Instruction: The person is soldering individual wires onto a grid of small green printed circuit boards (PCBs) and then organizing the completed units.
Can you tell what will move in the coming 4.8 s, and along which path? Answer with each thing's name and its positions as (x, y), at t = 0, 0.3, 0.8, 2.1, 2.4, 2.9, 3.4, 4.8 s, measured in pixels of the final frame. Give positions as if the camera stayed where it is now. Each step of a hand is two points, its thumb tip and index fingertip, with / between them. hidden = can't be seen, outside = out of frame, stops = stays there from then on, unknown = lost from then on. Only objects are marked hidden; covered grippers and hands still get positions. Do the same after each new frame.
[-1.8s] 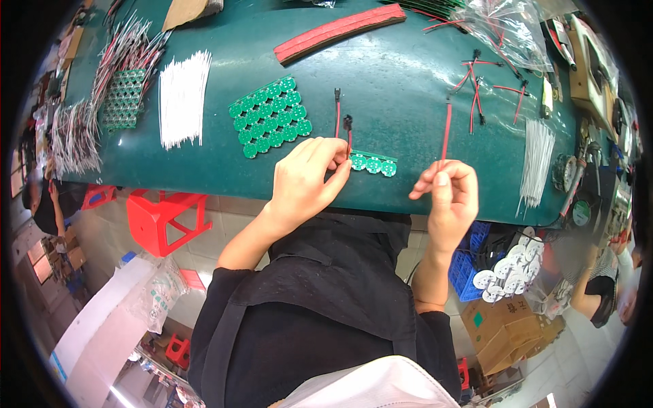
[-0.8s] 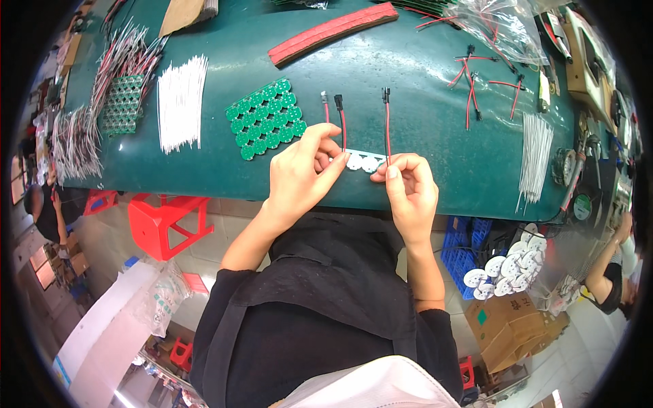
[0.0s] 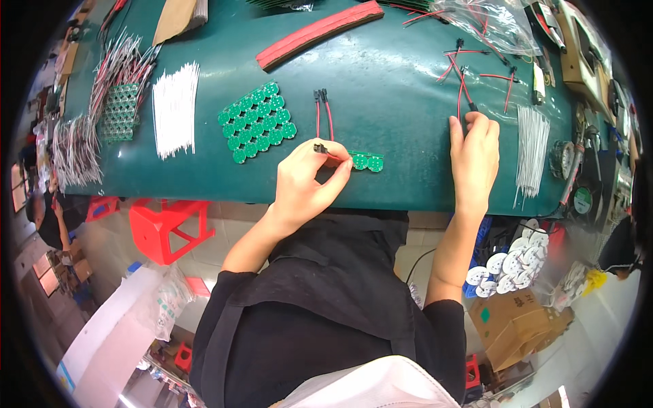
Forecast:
red-black connector wire: (332, 155) (329, 164) (329, 173) (357, 122) stops
red-black connector wire: (459, 97) (460, 98) (463, 100) (342, 168) (333, 162) (331, 172) (337, 166) (365, 130)
red-black connector wire: (463, 85) (463, 85) (463, 85) (463, 85) (463, 85) (451, 96) (442, 110) (416, 134)
left hand: (347, 162)/(344, 158) (342, 165)/(340, 162) (341, 167)/(341, 164) (366, 192)/(365, 179) (360, 173)/(359, 164) (353, 169)/(354, 165) (355, 166)/(353, 161) (361, 160)/(352, 148)
right hand: (458, 119)/(471, 118) (463, 123)/(470, 128) (463, 126)/(470, 131) (371, 185)/(381, 184) (398, 155)/(407, 142) (462, 123)/(468, 121) (443, 143)/(450, 142) (425, 169)/(431, 172)

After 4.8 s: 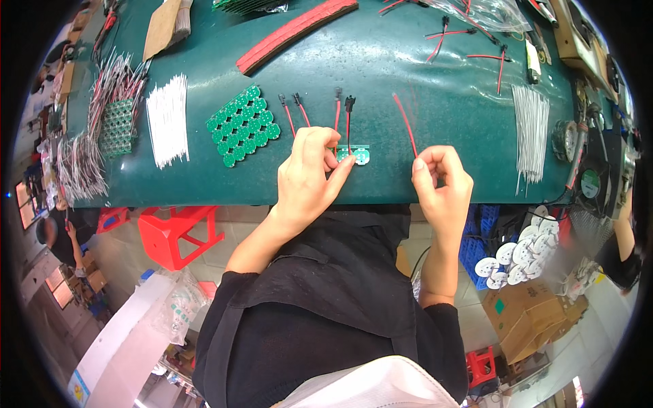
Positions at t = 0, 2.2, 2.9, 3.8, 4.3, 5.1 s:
narrow green PCB strip: (347, 154) (320, 153) stops
red-black connector wire: (407, 124) (350, 150) (359, 117) (351, 119) stops
small bunch of gray wires: hidden hidden hidden (554, 153) (489, 148) (485, 140)
left hand: (349, 156)/(338, 144) (363, 160)/(358, 153) (367, 162)/(359, 157) (165, 161)/(161, 159) (176, 134)/(170, 138) (164, 137)/(164, 141)
right hand: (415, 160)/(422, 162) (393, 157)/(399, 154) (530, 144)/(536, 144) (548, 150)/(544, 145) (490, 140)/(490, 140) (460, 142)/(463, 137)

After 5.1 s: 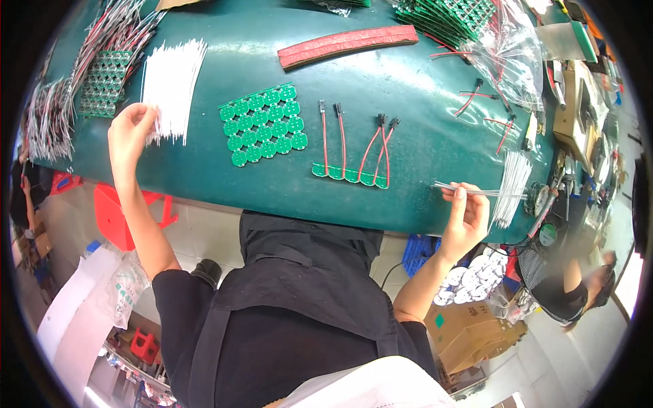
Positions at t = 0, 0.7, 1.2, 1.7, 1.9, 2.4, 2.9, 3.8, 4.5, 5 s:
narrow green PCB strip: (350, 175) (350, 175) (350, 175) (323, 172) (324, 172) (336, 177) (343, 180) (343, 177) (344, 176) (338, 182)
red-black connector wire: (324, 138) (324, 138) (324, 138) (324, 138) (324, 138) (324, 138) (316, 153) (309, 155) stops
red-black connector wire: (343, 141) (343, 141) (343, 141) (343, 141) (343, 141) (343, 141) (329, 151) (322, 151) stops
red-black connector wire: (368, 146) (368, 146) (368, 146) (368, 146) (368, 146) (368, 146) (369, 145) (358, 141) stops
red-black connector wire: (384, 150) (384, 150) (384, 150) (384, 150) (384, 150) (384, 150) (388, 151) (376, 140) (374, 140) (370, 137)
red-black connector wire: (387, 153) (387, 153) (387, 153) (387, 153) (387, 153) (387, 153) (383, 157) (372, 146) stops
small bunch of gray wires: (480, 192) (390, 157) (371, 145) (361, 140) (357, 137) (384, 158) (387, 166) (382, 163) (378, 162) (366, 148)
small bunch of white wires: (146, 90) (263, 138) (294, 123) (300, 125) (302, 125) (316, 129) (324, 144) (308, 161) (315, 167) (311, 168)
left hand: (153, 107)/(151, 111) (287, 165)/(284, 156) (310, 164)/(305, 152) unknown
right hand: (458, 188)/(461, 184) (342, 174)/(352, 170) (332, 173)/(341, 166) (329, 175)/(337, 164) (329, 177)/(337, 162) (340, 180)/(350, 172) (345, 185)/(354, 182) (345, 184)/(354, 182) (344, 185)/(351, 181) (344, 185)/(346, 171)

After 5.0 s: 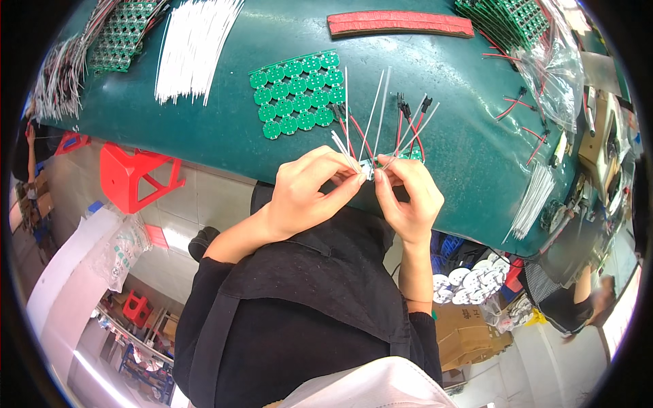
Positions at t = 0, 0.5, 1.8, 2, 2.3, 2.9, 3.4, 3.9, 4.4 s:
red-black connector wire: (344, 130) (344, 130) (355, 121) stops
red-black connector wire: (360, 132) (359, 131) (369, 121) stops
small bunch of gray wires: (407, 135) (412, 135) (442, 152) (436, 144) (422, 136) (417, 133) (415, 134) (393, 113) (393, 113)
small bunch of white wires: (346, 147) (360, 129) (368, 117) (367, 113) (366, 110) stops
left hand: (361, 177)/(357, 168) (361, 180)/(357, 163) (369, 174)/(365, 167) (372, 170)/(372, 163) (371, 166)/(371, 159) (363, 180)/(362, 176) (358, 175)/(358, 172) stops
right hand: (378, 170)/(384, 156) (378, 170)/(385, 156) (392, 163)/(402, 159) (389, 164)/(398, 155) (386, 165)/(397, 147) (392, 165)/(404, 152) (406, 163)/(417, 160) (501, 180)/(505, 181) (527, 222)/(529, 225)

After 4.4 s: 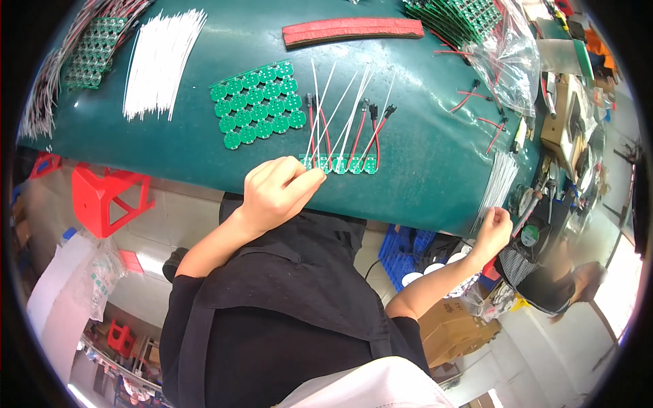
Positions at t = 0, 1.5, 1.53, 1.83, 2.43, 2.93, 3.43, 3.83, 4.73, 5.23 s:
single white wire: hidden hidden hidden hidden (195, 85) (192, 90) (411, 114) (394, 198) (402, 147) (430, 159)
left hand: (317, 178)/(317, 175) (320, 177)/(318, 175) (319, 177)/(318, 175) (321, 177)/(321, 173) (327, 173)/(329, 166) (325, 174)/(327, 168) (323, 175)/(325, 173) stops
right hand: (494, 209)/(496, 211) (379, 164)/(388, 169) (380, 164)/(390, 170) (315, 139)/(321, 129) (184, 66)/(206, 63) (186, 68)/(202, 71) (367, 127)/(376, 122) (367, 184)/(373, 183) (368, 170)/(377, 167) (384, 167)/(393, 166)

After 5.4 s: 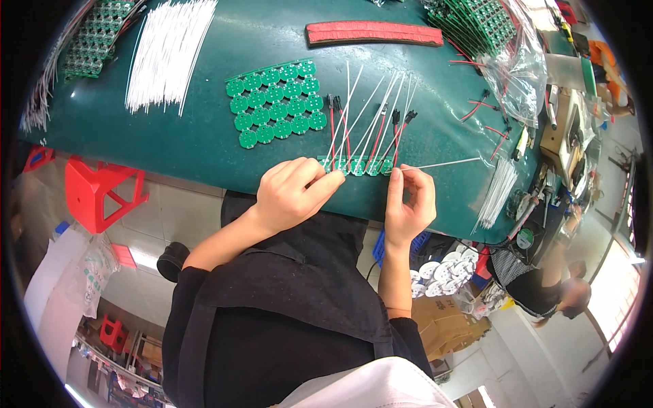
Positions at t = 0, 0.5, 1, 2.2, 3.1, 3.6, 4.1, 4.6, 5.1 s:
narrow green PCB strip: (356, 165) (360, 165) (361, 164) hidden hidden hidden hidden (386, 165) (380, 150)
red-black connector wire: (332, 128) (332, 128) (332, 128) hidden hidden hidden hidden hidden (357, 192)
red-black connector wire: (346, 131) (346, 131) hidden hidden hidden hidden hidden hidden (366, 188)
red-black connector wire: (377, 137) (377, 137) (377, 137) hidden hidden hidden hidden hidden (388, 182)
red-black connector wire: (399, 134) hidden hidden hidden hidden hidden hidden hidden (394, 181)
red-black connector wire: (397, 142) (397, 142) (397, 142) hidden hidden hidden hidden hidden (405, 186)
small bunch of gray wires: (375, 120) (375, 120) (375, 120) (375, 120) (366, 81) (358, 82) (387, 58) (389, 134) (386, 199)
small bunch of white wires: (346, 113) (346, 113) (346, 113) (346, 113) (331, 81) (326, 82) (344, 56) (358, 137) (366, 206)
single gray wire: (405, 120) (405, 120) hidden hidden hidden hidden hidden hidden (394, 198)
single white wire: (442, 164) (397, 129) (397, 129) (397, 129) hidden hidden hidden hidden (393, 203)
brown cardboard sheet: hidden hidden outside (367, 168) (356, 165) (355, 166) (369, 157) (403, 208) (393, 173)
left hand: (329, 178)/(338, 176) (333, 177)/(337, 177) (340, 174)/(336, 173) (316, 187)/(309, 182) (314, 189)/(311, 177) (314, 190)/(313, 175) (291, 171)/(299, 122) (324, 166)/(341, 159) (328, 160)/(344, 159)
right hand: (395, 169)/(403, 169) (453, 149)/(457, 145) outside (419, 155)/(408, 141) (397, 153)/(399, 140) (396, 153)/(399, 136) (416, 148)/(420, 127) (436, 198)/(438, 140) (422, 162)/(409, 150)

